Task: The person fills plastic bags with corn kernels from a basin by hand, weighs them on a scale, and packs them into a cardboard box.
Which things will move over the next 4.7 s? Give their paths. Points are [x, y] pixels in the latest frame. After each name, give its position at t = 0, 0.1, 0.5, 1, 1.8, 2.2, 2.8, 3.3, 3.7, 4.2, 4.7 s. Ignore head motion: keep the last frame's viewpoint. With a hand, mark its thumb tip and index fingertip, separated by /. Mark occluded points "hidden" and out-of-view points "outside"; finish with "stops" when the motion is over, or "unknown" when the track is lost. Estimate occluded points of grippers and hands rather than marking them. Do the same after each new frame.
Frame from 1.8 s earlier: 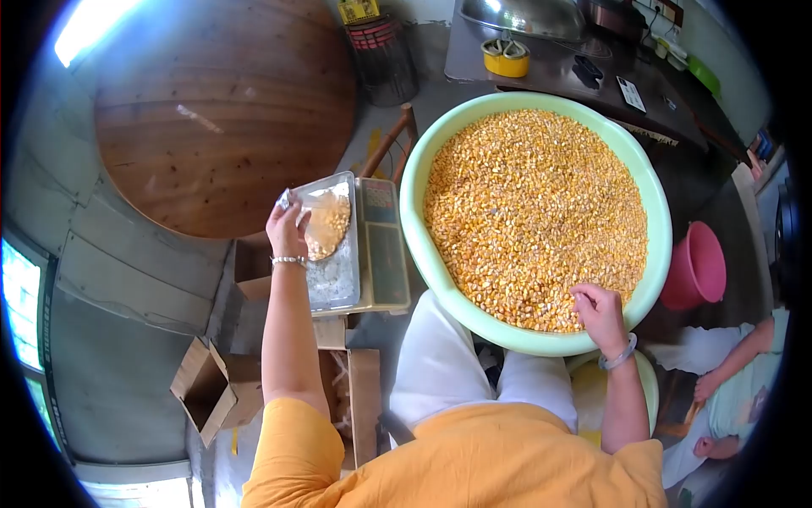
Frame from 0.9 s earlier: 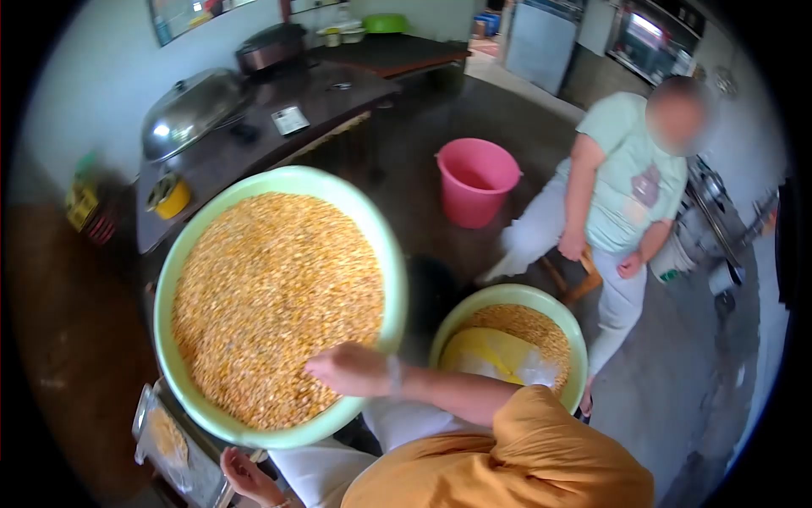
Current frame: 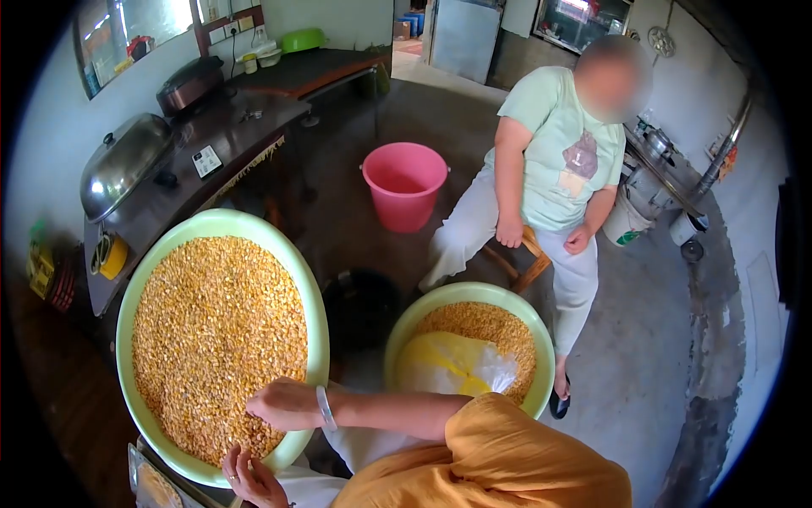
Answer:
left hand: [251, 460]/[243, 450] [251, 460]/[243, 451] [244, 478]/[238, 474] outside [191, 415]/[185, 414] [175, 401]/[187, 415] [145, 489]/[154, 492] [134, 491]/[137, 488] outside [261, 493]/[267, 494] outside
right hand: [268, 412]/[270, 412] [270, 413]/[270, 412] [258, 410]/[251, 408] [256, 410]/[253, 412] [256, 409]/[252, 407] [258, 405]/[256, 405] [259, 407]/[259, 407] [263, 404]/[260, 404] [259, 409]/[257, 408] [255, 415]/[254, 413] [252, 415]/[252, 412]

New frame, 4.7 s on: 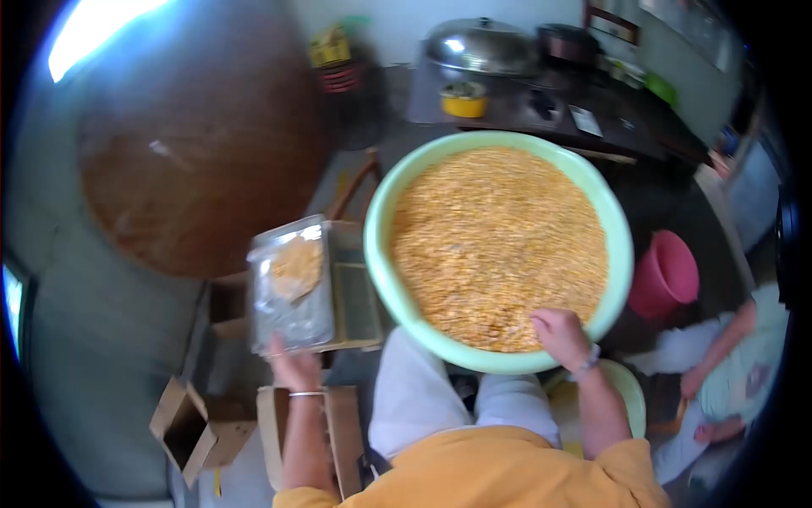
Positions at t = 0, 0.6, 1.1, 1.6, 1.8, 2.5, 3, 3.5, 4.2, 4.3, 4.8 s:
clear plastic bag of corn kernels: [294, 267] [293, 267] [292, 268] [286, 260] [285, 258] [469, 250] [500, 292] [494, 288] [491, 299] [501, 298] [490, 303]
left hand: [302, 347]/[281, 332] [261, 283]/[256, 274] [257, 261]/[258, 256] [250, 223]/[252, 215] [243, 203]/[251, 189] [468, 203]/[473, 197] [532, 250]/[531, 241] [470, 280]/[458, 242] [506, 309]/[478, 259] [516, 292]/[487, 243] [471, 261]/[471, 257]
right hand: [536, 318]/[534, 316] [536, 319]/[532, 316] [535, 322]/[534, 322] [541, 315]/[538, 316] [540, 315]/[537, 316] [555, 308]/[553, 304] [515, 287]/[521, 261] [553, 260]/[541, 260] [537, 268]/[525, 276] [536, 268]/[523, 275] [534, 274]/[524, 266]

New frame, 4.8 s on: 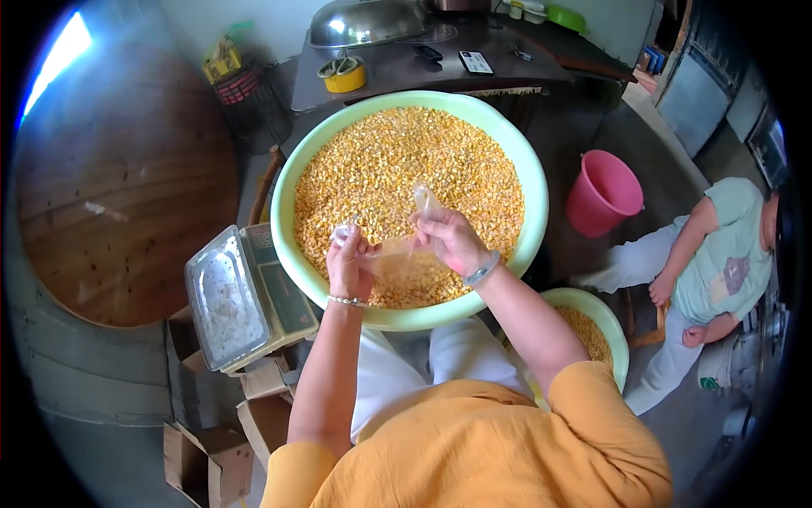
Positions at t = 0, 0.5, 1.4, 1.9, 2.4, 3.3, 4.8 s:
left hand: [355, 227]/[356, 223] [343, 244]/[310, 237] [399, 217]/[401, 220] [385, 239]/[392, 246] [413, 223]/[414, 209] [381, 235]/[387, 238] [361, 234]/[362, 228]
right hand: [420, 222]/[410, 217] [461, 218]/[487, 182] [399, 225]/[390, 208] [409, 213]/[398, 222] [409, 256]/[398, 245] [396, 220]/[384, 234] [399, 230]/[401, 230]

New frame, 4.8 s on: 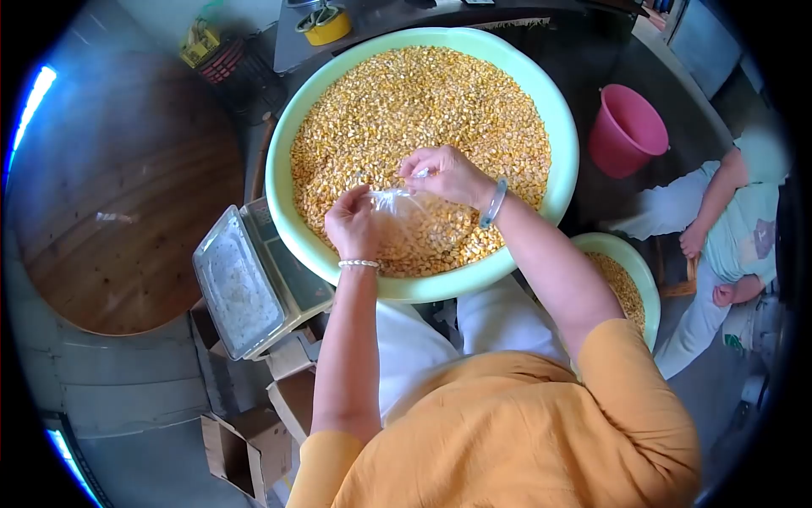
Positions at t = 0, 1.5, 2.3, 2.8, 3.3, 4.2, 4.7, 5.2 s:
clear plastic bag of corn kernels: [416, 222] [447, 218] [410, 202] [346, 221] [377, 215] [274, 352] [268, 419] [328, 435]
left hand: [365, 197]/[366, 189] [428, 198]/[419, 197] [397, 168]/[398, 181] [312, 185]/[327, 187] [345, 193]/[354, 205] [239, 346]/[248, 346] [243, 417]/[247, 414] [312, 439]/[313, 438]
right hand: [408, 187]/[410, 188] [417, 157]/[412, 169] [438, 129]/[431, 146] [393, 185]/[381, 191] [410, 167]/[407, 173] [413, 204]/[415, 208] [410, 209]/[410, 207] [416, 200]/[414, 198]

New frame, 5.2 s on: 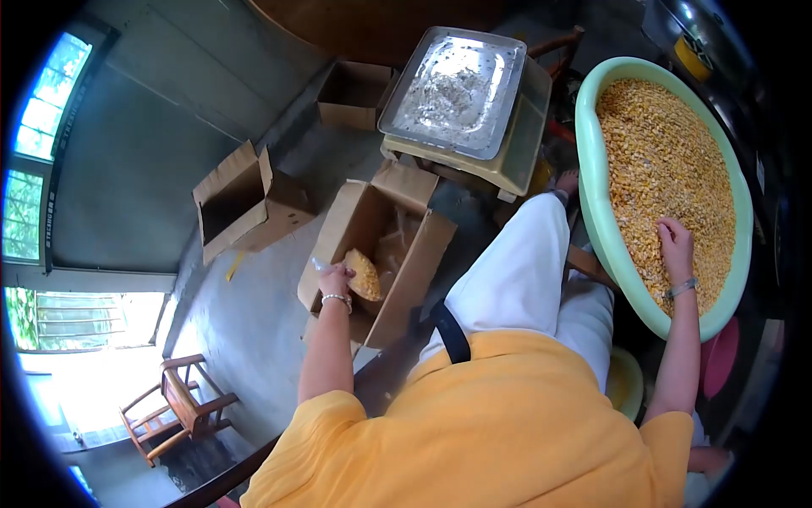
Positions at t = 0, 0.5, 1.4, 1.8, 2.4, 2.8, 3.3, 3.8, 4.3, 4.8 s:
left hand: [341, 262]/[343, 262] [357, 301]/[366, 305] [655, 280]/[657, 280] [660, 293]/[656, 285] [663, 258]/[659, 252] [660, 258]/[659, 252] [660, 264]/[663, 258] [684, 159]/[679, 163] unknown
right hand: [662, 227]/[659, 223] [667, 231]/[662, 232] [701, 351]/[703, 343] [615, 382]/[612, 379] [615, 407]/[616, 404] [610, 400]/[611, 395] [599, 388]/[602, 385] [718, 446]/[710, 454] [615, 379]/[614, 376] [600, 389]/[601, 385]

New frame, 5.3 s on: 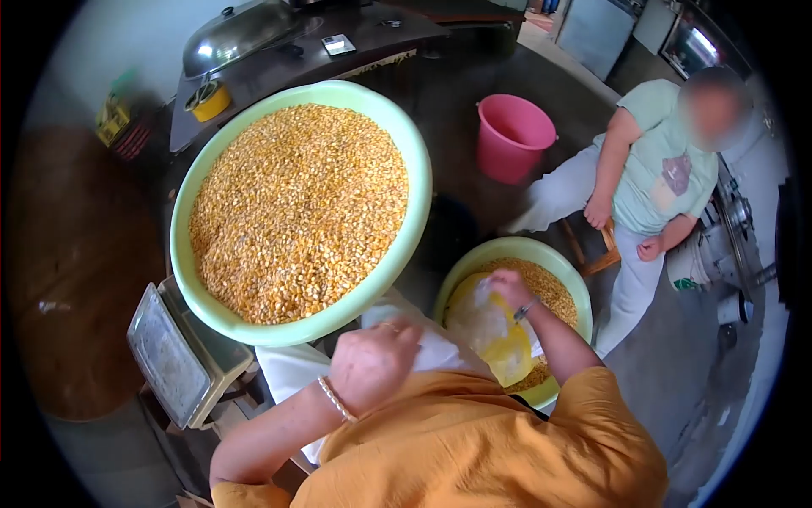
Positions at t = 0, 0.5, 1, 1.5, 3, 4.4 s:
empty clear plastic bag: [482, 298] [516, 275] [497, 275] [320, 245] [288, 186] [283, 245]
left hand: [410, 352]/[414, 337] [396, 355]/[406, 338] [452, 321]/[458, 268] [335, 256]/[345, 256] [280, 224]/[276, 217] [302, 251]/[300, 249]
right hand: [489, 283]/[487, 284] [570, 214]/[562, 225] [523, 197]/[518, 227] [403, 213]/[405, 174] [333, 219]/[330, 194] [326, 225]/[329, 231]

